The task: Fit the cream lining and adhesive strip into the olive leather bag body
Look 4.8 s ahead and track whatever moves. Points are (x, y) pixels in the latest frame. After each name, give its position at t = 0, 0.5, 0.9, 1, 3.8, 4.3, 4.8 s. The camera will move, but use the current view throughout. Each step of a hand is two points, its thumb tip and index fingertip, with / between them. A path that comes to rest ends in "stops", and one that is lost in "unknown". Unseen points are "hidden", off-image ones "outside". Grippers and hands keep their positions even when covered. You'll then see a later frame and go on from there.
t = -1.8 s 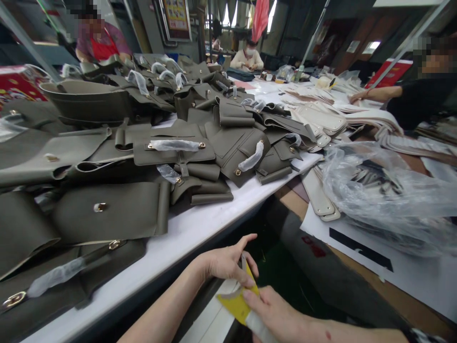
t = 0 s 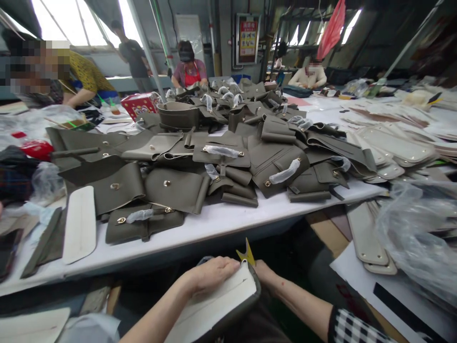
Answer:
olive leather bag body with cream lining: (214, 308) (220, 303) (218, 299) (218, 299) hidden hidden (184, 311)
yellow scraper with taped handle: (247, 254) (258, 253) (255, 257) (254, 257) (151, 298) (146, 298) (149, 308)
left hand: (244, 264)/(243, 279) (241, 264)/(231, 240) (240, 262)/(235, 235) (240, 262)/(237, 239) unknown
right hand: (245, 263)/(247, 271) (250, 245)/(262, 254) (240, 246)/(255, 244) (240, 247)/(254, 244) (114, 322)/(144, 293) outside/(138, 304) (112, 335)/(142, 306)

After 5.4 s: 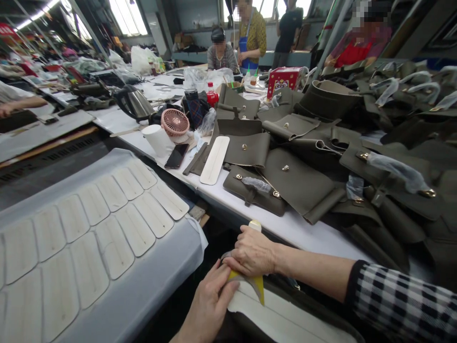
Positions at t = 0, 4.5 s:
olive leather bag body with cream lining: (286, 319) outside
yellow scraper with taped handle: (253, 274) (255, 335)
left hand: (239, 281)/(245, 273) (286, 278)/(271, 278)
right hand: (227, 262)/(242, 263) outside/(223, 334)

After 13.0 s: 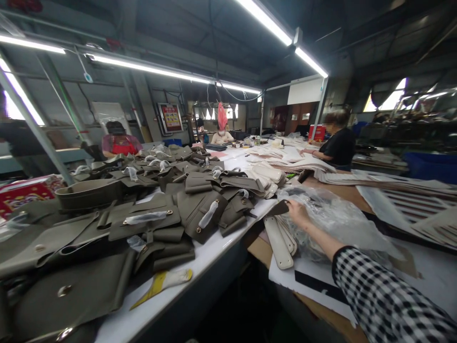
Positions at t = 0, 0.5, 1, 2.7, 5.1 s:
olive base panel with metal feet: (276, 209) (278, 204) hidden outside outside
right hand: (283, 206)/(286, 205) (281, 196)/(284, 196) (289, 220)/(285, 225) outside outside

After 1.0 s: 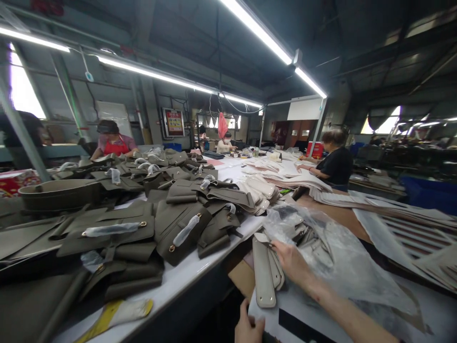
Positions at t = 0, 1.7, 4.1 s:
right hand: (274, 247)/(270, 252) outside outside

